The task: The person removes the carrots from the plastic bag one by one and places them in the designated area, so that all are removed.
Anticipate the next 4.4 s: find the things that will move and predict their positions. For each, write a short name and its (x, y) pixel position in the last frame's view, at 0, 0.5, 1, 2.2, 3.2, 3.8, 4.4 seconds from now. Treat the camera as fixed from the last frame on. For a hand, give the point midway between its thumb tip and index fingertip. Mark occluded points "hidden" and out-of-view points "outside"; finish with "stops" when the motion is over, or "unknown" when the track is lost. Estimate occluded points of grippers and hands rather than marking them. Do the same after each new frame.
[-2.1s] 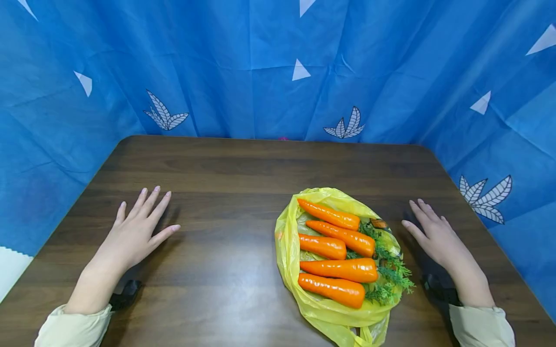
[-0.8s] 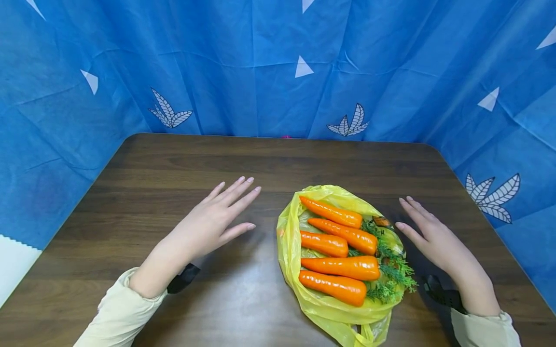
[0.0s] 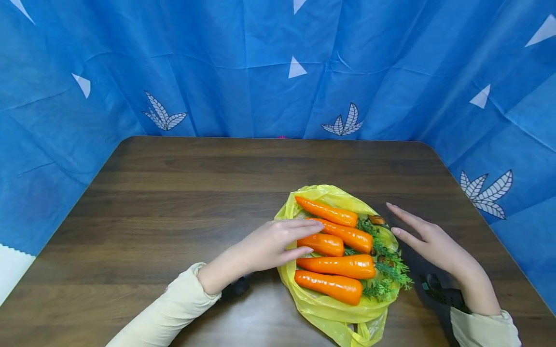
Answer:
orange carrot with green leaves: (340, 266) (340, 266) (341, 266) (344, 256) (297, 233) (243, 196) (233, 193)
left hand: (319, 243) (326, 258) (316, 266) (310, 248) (262, 226) (208, 200) (199, 195)
right hand: (393, 219) (390, 227) (386, 235) stops

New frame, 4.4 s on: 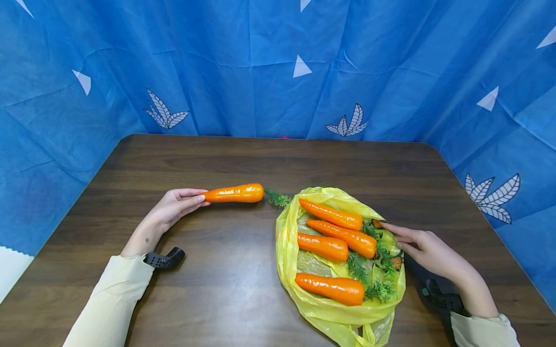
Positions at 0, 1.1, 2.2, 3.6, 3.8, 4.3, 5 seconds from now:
left hand: (202, 196) (198, 195) (203, 183) (308, 245) (303, 245) (304, 244) (314, 237)

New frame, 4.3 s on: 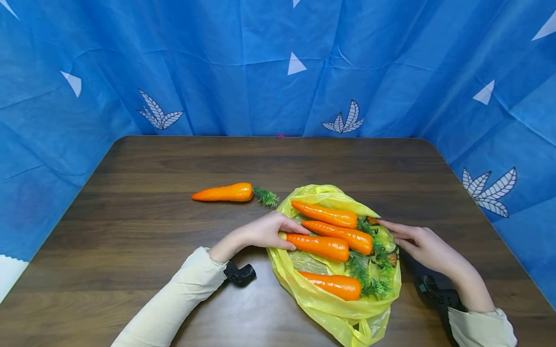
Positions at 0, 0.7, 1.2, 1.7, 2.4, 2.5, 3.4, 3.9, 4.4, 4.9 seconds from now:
orange carrot with green leaves: (319, 246) (327, 239) (325, 227) (313, 215) (262, 197) (256, 198) (220, 211) stops
left hand: (302, 244) (311, 236) (308, 223) (295, 213) (243, 195) (237, 195) (200, 212) stops

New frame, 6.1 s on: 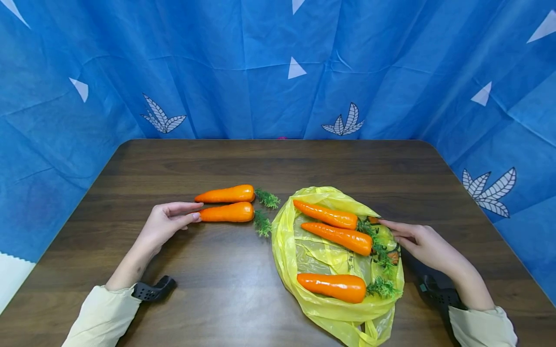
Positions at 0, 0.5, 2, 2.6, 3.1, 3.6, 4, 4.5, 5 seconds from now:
orange carrot with green leaves: (334, 286) (334, 286) (334, 286) (332, 279) (332, 268) (330, 258) (318, 248) (296, 236) (263, 227)
left hand: (196, 210) (240, 207) (328, 284) (319, 280) (319, 267) (318, 253) (306, 242) (281, 231) (248, 223)

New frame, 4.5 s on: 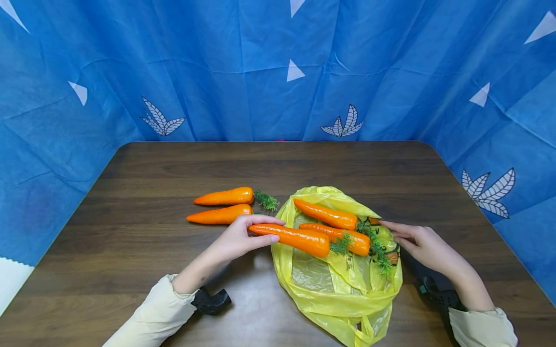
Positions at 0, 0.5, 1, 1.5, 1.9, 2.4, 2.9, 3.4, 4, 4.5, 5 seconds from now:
orange carrot with green leaves: (295, 238) (263, 229) (224, 226) (207, 234) (216, 236) (220, 240) (220, 236) stops
left hand: (281, 233) (247, 225) (206, 227) (189, 236) (199, 238) (204, 240) (206, 236) (204, 234) (203, 230) (200, 231) (198, 232)

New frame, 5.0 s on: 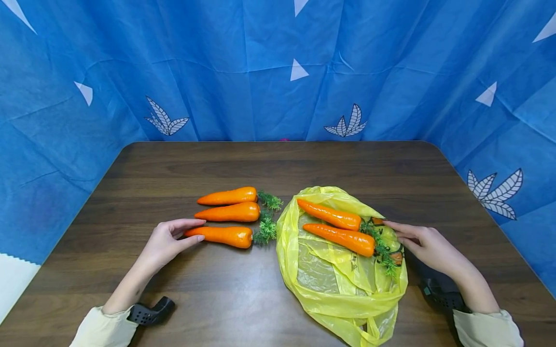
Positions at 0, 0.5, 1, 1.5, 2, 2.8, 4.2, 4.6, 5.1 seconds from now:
left hand: (201, 232) (205, 233) (205, 234) (212, 239) (212, 234) (217, 232) (328, 240) stops

